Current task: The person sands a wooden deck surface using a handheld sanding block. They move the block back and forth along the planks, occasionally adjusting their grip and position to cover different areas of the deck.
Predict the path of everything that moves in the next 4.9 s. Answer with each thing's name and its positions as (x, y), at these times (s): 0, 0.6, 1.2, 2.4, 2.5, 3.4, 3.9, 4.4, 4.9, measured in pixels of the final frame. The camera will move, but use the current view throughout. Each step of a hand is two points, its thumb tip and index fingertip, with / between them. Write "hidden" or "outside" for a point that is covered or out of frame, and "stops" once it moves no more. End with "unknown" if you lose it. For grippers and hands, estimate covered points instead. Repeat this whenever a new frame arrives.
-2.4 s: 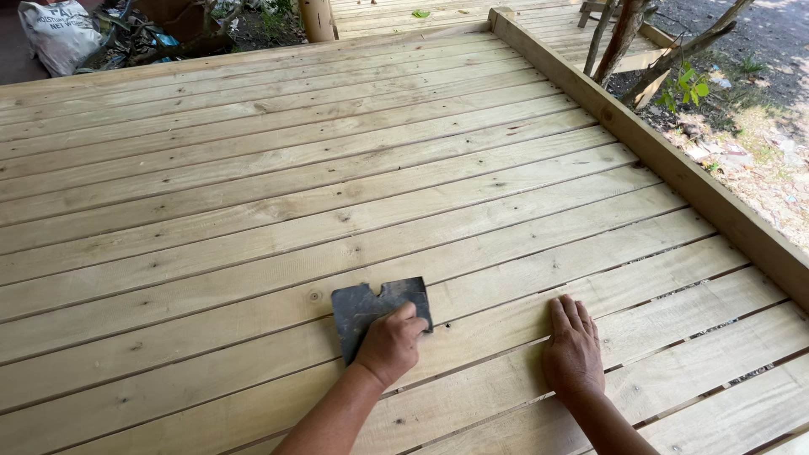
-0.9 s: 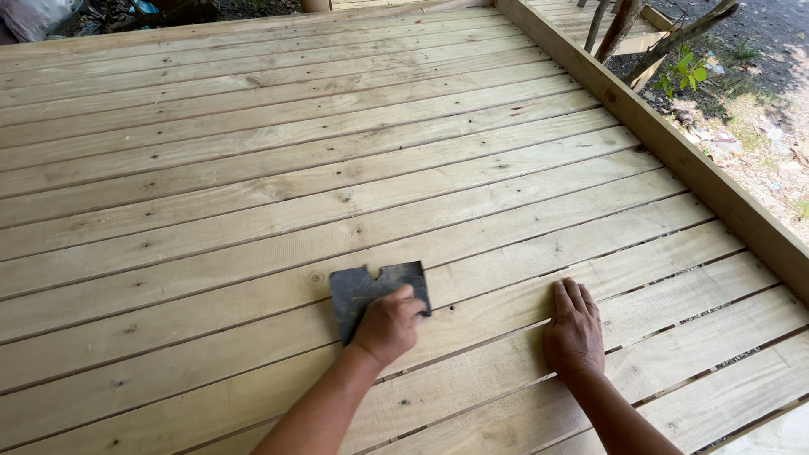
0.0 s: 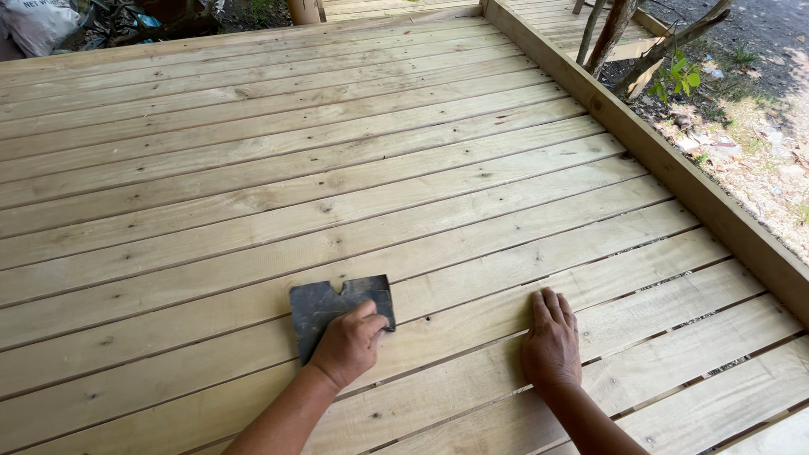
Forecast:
dark gray sandpaper sheet: (339, 313) (560, 248) (442, 284) (495, 270) (518, 262) (597, 240) (599, 237) (549, 251) (528, 258)
left hand: (380, 332)/(382, 329) (600, 268)/(599, 262) (477, 300)/(484, 297) (531, 285)/(535, 283) (554, 279)/(556, 277) (632, 252)/(632, 255) (639, 251)/(637, 252) (585, 267)/(586, 265) (565, 274)/(568, 272)
right hand: (538, 319)/(540, 289) (609, 316)/(605, 282) (657, 301)/(648, 271) (682, 291)/(679, 267) (704, 292)/(704, 268) (704, 304)/(706, 273) (707, 302)/(706, 272) stops

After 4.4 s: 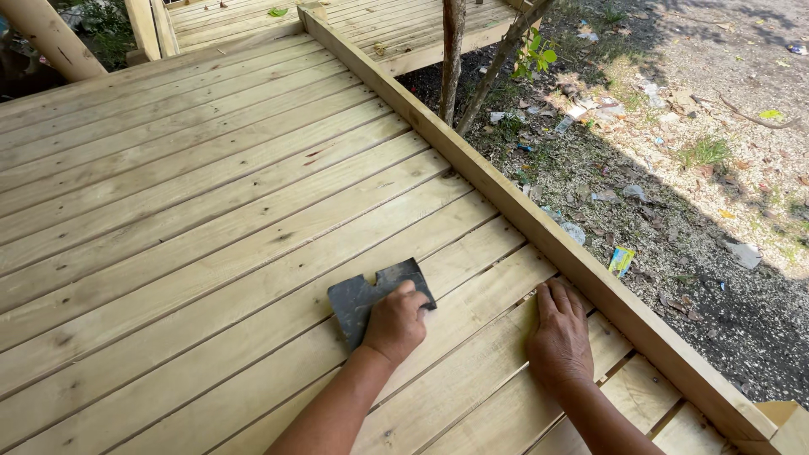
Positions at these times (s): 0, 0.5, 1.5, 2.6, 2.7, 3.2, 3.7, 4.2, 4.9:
dark gray sandpaper sheet: (380, 300) (351, 318) (314, 342) (289, 359) (344, 323) (480, 242) (347, 321) (266, 321) (451, 218)
left hand: (422, 308)/(425, 305) (397, 326)/(400, 322) (359, 346)/(363, 340) (336, 369)/(337, 365) (389, 334)/(391, 332) (514, 250)/(516, 250) (390, 328)/(392, 324) (314, 324)/(318, 316) (486, 224)/(490, 226)

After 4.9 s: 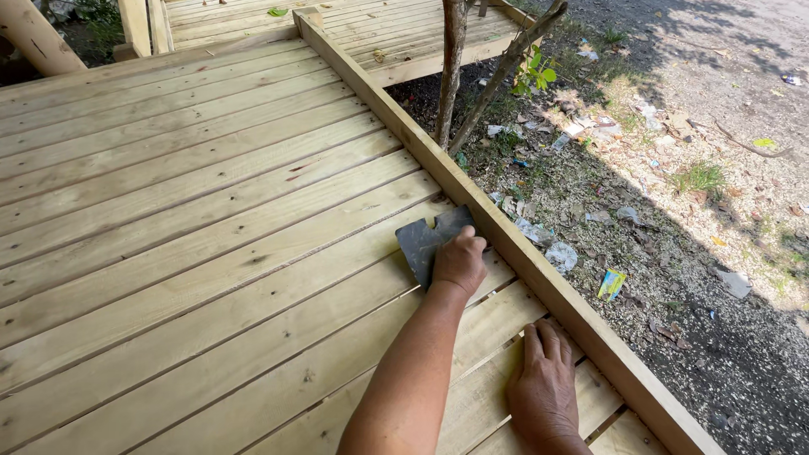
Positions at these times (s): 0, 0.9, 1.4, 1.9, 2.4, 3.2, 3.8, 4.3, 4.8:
dark gray sandpaper sheet: (437, 244) (403, 263) (162, 389) (288, 323) (437, 248) (174, 385) outside (98, 427) (134, 408)
left hand: (474, 253)/(478, 255) (437, 272)/(441, 273) (224, 386)/(233, 380) (326, 331)/(339, 329) (476, 252)/(477, 252) (217, 392)/(228, 387) outside (146, 431)/(157, 436) (173, 416)/(180, 421)
right hand: (525, 356)/(534, 325) (477, 317)/(498, 279) (456, 331)/(487, 301) (444, 336)/(477, 306) (426, 351)/(471, 310) (343, 386)/(375, 350) (284, 410)/(317, 367) stops

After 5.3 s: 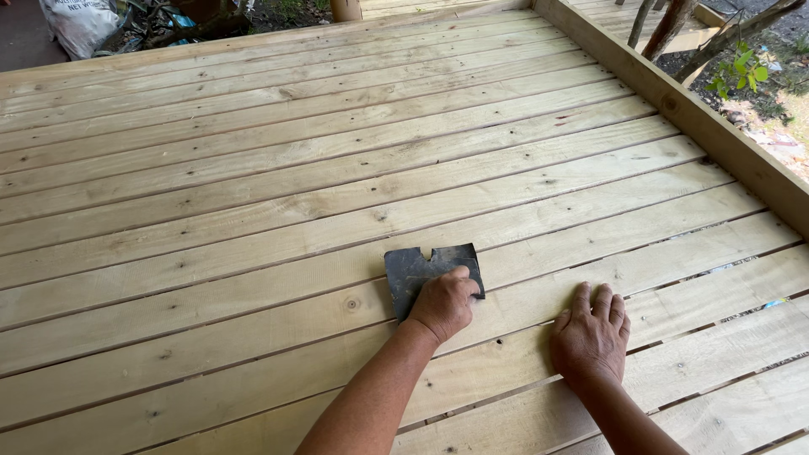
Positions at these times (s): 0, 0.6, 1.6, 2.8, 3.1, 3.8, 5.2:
dark gray sandpaper sheet: (432, 279) (420, 283) (409, 286) (433, 278) (404, 285) (395, 288) (414, 280)
left hand: (465, 295)/(473, 299) (453, 297)/(465, 299) (446, 303)/(453, 302) (464, 295)/(473, 301) (438, 304)/(445, 304) (437, 303)/(441, 301) (453, 301)/(458, 295)

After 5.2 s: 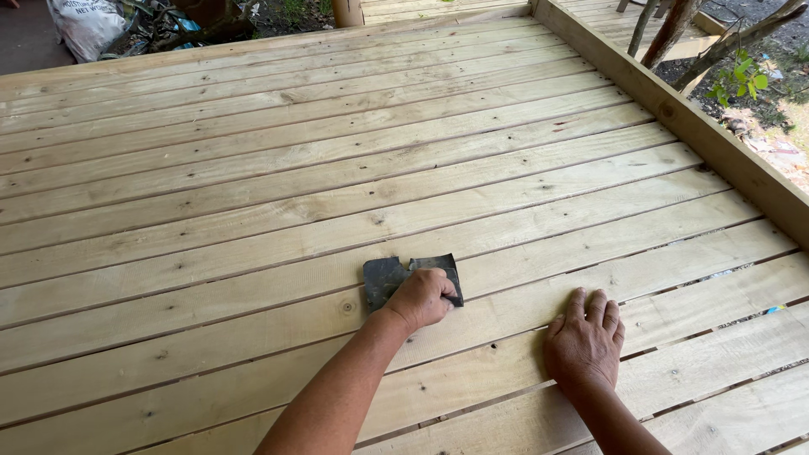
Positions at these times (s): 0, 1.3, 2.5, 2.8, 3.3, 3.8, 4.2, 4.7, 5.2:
dark gray sandpaper sheet: (411, 283) (306, 315) (334, 306) (293, 316) (300, 311) (336, 301) (110, 360) outside (60, 369)
left hand: (449, 304)/(455, 299) (344, 329)/(350, 322) (372, 318)/(378, 314) (333, 330)/(337, 321) (333, 327)/(339, 320) (367, 310)/(376, 313) (155, 373)/(159, 366) (41, 403)/(40, 392) (104, 389)/(104, 383)
right hand: (562, 313)/(587, 286) (563, 309)/(586, 283) (486, 316)/(503, 286) (483, 317)/(502, 287) (484, 314)/(503, 284) (429, 327)/(447, 295) (351, 358)/(376, 324) (337, 362)/(358, 328) (338, 362)/(359, 327)

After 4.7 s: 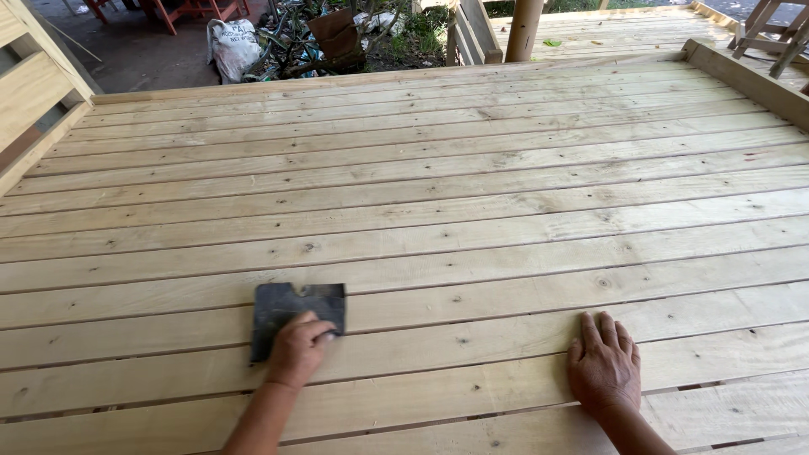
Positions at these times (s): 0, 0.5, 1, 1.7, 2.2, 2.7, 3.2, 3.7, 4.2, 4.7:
dark gray sandpaper sheet: (298, 317) (347, 310) (450, 300) (425, 301) (512, 292) (581, 285) (559, 289) (517, 295) stops
left hand: (331, 334)/(332, 326) (378, 331)/(378, 326) (481, 316)/(490, 313) (457, 318)/(460, 314) (542, 308)/(549, 306) (616, 299)/(622, 298) (592, 303)/(600, 303) (554, 302)/(553, 296) (559, 301)/(557, 294) (562, 301)/(560, 295)
right hand: (576, 338)/(588, 311) (579, 337)/(591, 310) (576, 337)/(589, 310) (569, 339)/(582, 312) (608, 340)/(608, 309) (689, 319)/(686, 294) (688, 320)/(689, 293) (671, 317)/(667, 300) (621, 303)/(618, 303) (619, 306)/(614, 306)

